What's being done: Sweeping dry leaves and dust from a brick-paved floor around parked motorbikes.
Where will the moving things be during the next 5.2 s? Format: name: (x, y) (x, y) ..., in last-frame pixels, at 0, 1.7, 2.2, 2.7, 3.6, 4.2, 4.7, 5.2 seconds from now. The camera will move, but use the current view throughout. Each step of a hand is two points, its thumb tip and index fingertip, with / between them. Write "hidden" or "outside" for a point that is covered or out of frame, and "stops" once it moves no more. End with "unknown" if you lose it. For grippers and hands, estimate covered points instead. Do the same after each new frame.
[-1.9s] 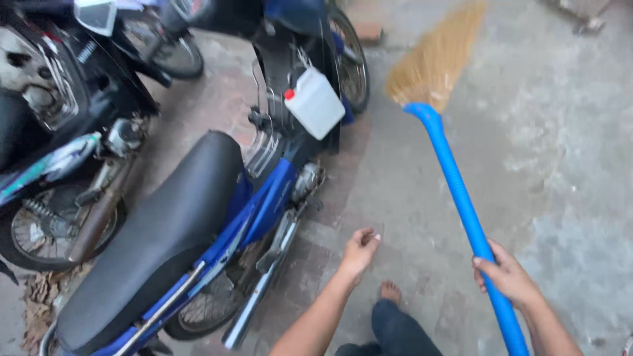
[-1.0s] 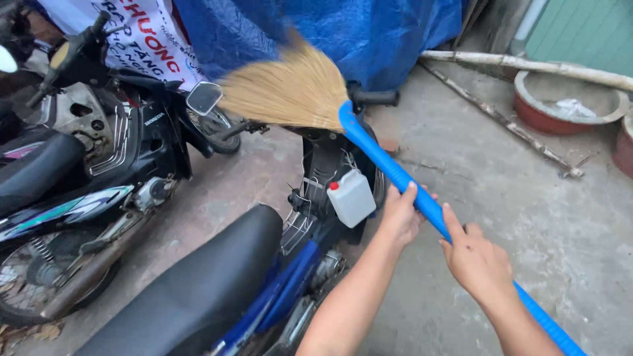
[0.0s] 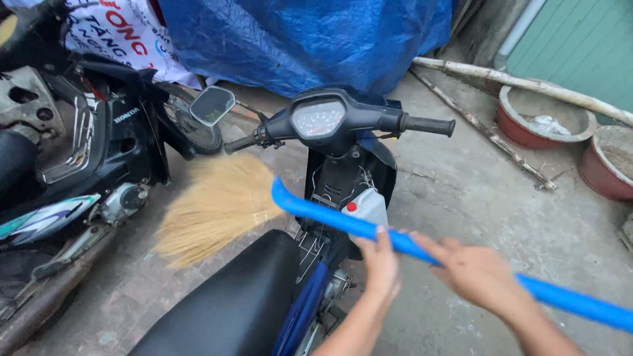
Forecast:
straw broom with blue handle: (331, 218) (338, 145) (341, 157) (344, 169) (294, 185) (320, 176) (321, 195) (397, 190)
left hand: (386, 227)/(369, 217) (367, 158)/(363, 142) (379, 186)/(376, 170) (363, 199)/(366, 187) (333, 183)/(316, 176) (368, 193)/(341, 178) (386, 218)/(343, 212) (482, 245)/(415, 217)
right hand: (439, 272)/(415, 232) (509, 127)/(463, 88) unknown

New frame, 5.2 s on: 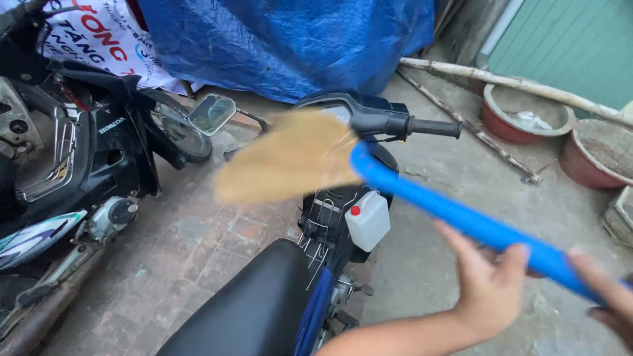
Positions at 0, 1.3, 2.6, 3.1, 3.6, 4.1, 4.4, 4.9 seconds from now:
straw broom with blue handle: (410, 193) (479, 140) (485, 150) (439, 140) (416, 124) (430, 103) (424, 112) (410, 109)
left hand: (510, 246)/(434, 220) (503, 208)/(499, 183) (446, 125)/(442, 123) (456, 116)/(443, 124) (457, 112)/(443, 122) (453, 94)/(445, 91) (433, 98)/(420, 97) (419, 111)/(416, 108)
right hand: (577, 302)/(552, 251) (611, 216)/(600, 169) (508, 165)/(507, 170) (476, 144)/(476, 152) (457, 122)/(459, 130) (466, 100)/(463, 100) (448, 108)/(445, 107) (439, 98)/(436, 102)

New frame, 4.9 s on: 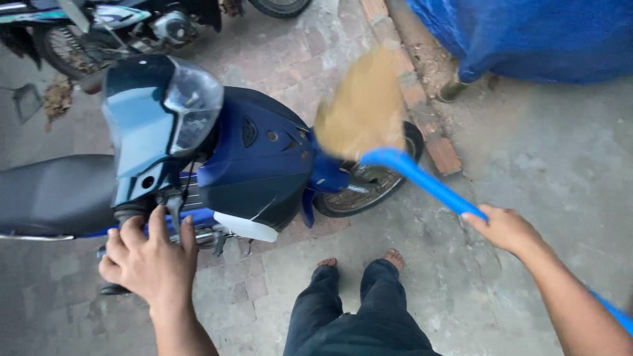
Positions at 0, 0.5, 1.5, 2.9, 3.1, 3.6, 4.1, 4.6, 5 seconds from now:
straw broom with blue handle: (423, 180) (385, 165) (391, 126) (298, 16) (252, 30) (353, 77) (389, 135) (376, 156) (438, 191)
left hand: (188, 224)/(162, 220) (192, 217)/(163, 214) (197, 218)/(166, 212) (185, 226)/(148, 216) (186, 225)/(148, 215) (190, 221)/(157, 213) (196, 219)/(165, 213) (200, 224)/(172, 223) (194, 231)/(171, 232)
right hand: (473, 214)/(484, 211) (453, 196)/(458, 192) (418, 150)/(427, 154) (351, 33)/(369, 42) (327, 49)/(345, 64) (396, 101)/(406, 119) (414, 153)/(427, 164) (409, 179)/(418, 188) (476, 230)/(488, 232)

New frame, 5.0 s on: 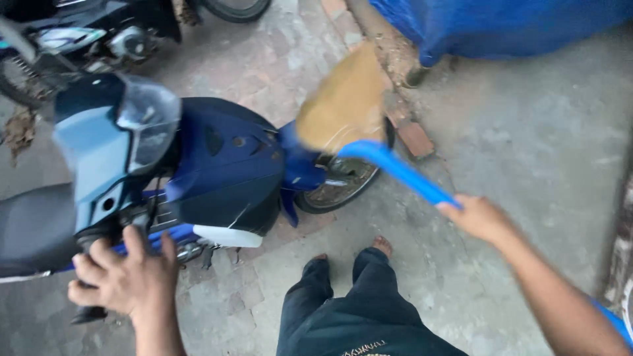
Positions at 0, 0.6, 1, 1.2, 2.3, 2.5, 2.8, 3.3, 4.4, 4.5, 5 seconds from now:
straw broom with blue handle: (404, 174) (397, 177) (419, 174) (449, 157) (390, 198) (435, 178) (396, 198) (455, 270) (375, 299) (388, 314) (429, 277)
left hand: (162, 244)/(137, 248) (153, 254)/(135, 254) (155, 253)/(135, 249) (157, 247)/(136, 246) (293, 235)/(281, 219) (306, 251)/(293, 237) (329, 270)/(319, 254) (359, 340)/(351, 324) outside outside outside/(461, 353)
right hand: (441, 206)/(453, 207) (428, 223)/(438, 225) (436, 208)/(449, 209) (456, 201)/(466, 211) (418, 227)/(430, 221) (451, 214)/(468, 210) (432, 241)/(445, 235) (479, 312)/(496, 305) (471, 349)/(474, 338) outside/(490, 348) outside

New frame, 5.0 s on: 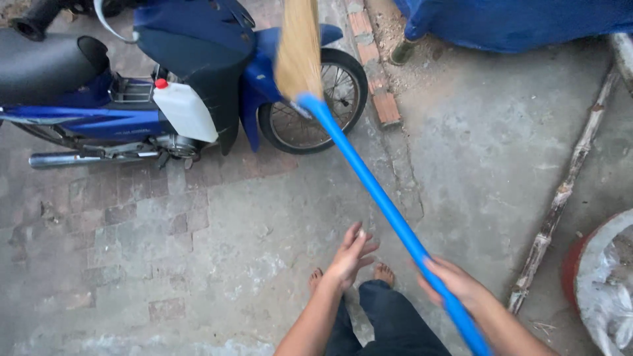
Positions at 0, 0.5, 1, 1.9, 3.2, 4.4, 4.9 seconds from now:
straw broom with blue handle: (346, 148) (417, 186) (370, 213) (326, 253) (183, 248) outside (145, 291)
left hand: (360, 234)/(358, 224) (363, 241)/(360, 236) (350, 269)/(350, 270) (337, 275)/(348, 280) (238, 263)/(234, 256) (265, 351)/outside (256, 350)/(262, 345)
right hand: (423, 259)/(410, 265) (435, 227)/(437, 238) (379, 257)/(379, 255) (361, 282)/(357, 278) (239, 281)/(240, 265) (266, 336)/(270, 336) (202, 297)/(191, 281)

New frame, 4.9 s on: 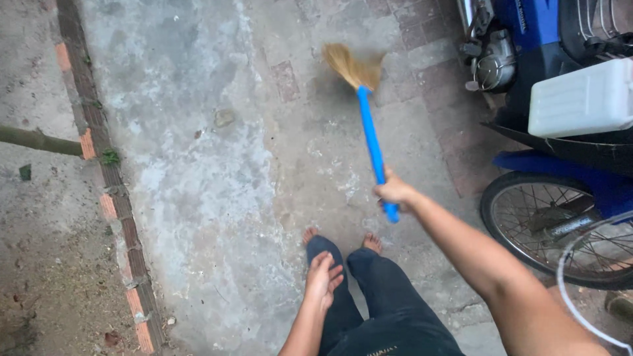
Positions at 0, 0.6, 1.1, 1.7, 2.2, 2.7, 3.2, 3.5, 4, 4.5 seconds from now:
straw broom with blue handle: (368, 124) (264, 186) (244, 148) (241, 138) (177, 148) (125, 183) (109, 25) (120, 88) outside (187, 2)
left hand: (328, 257)/(327, 253) (260, 221)/(266, 221) (250, 200)/(258, 201) (225, 215)/(228, 213) (203, 202)/(210, 206) (158, 246)/(169, 252) (149, 159)/(160, 164) (157, 125)/(166, 130) (186, 92)/(193, 97) (189, 43)/(196, 53)
right hand: (376, 194)/(380, 168) (300, 199)/(302, 201) (269, 228)/(280, 198) (276, 158)/(279, 154) (225, 199)/(236, 178) (147, 176)/(151, 181) (147, 83)/(149, 87) (171, 102)/(171, 105) (244, 34)/(251, 30) (202, 41)/(215, 40)

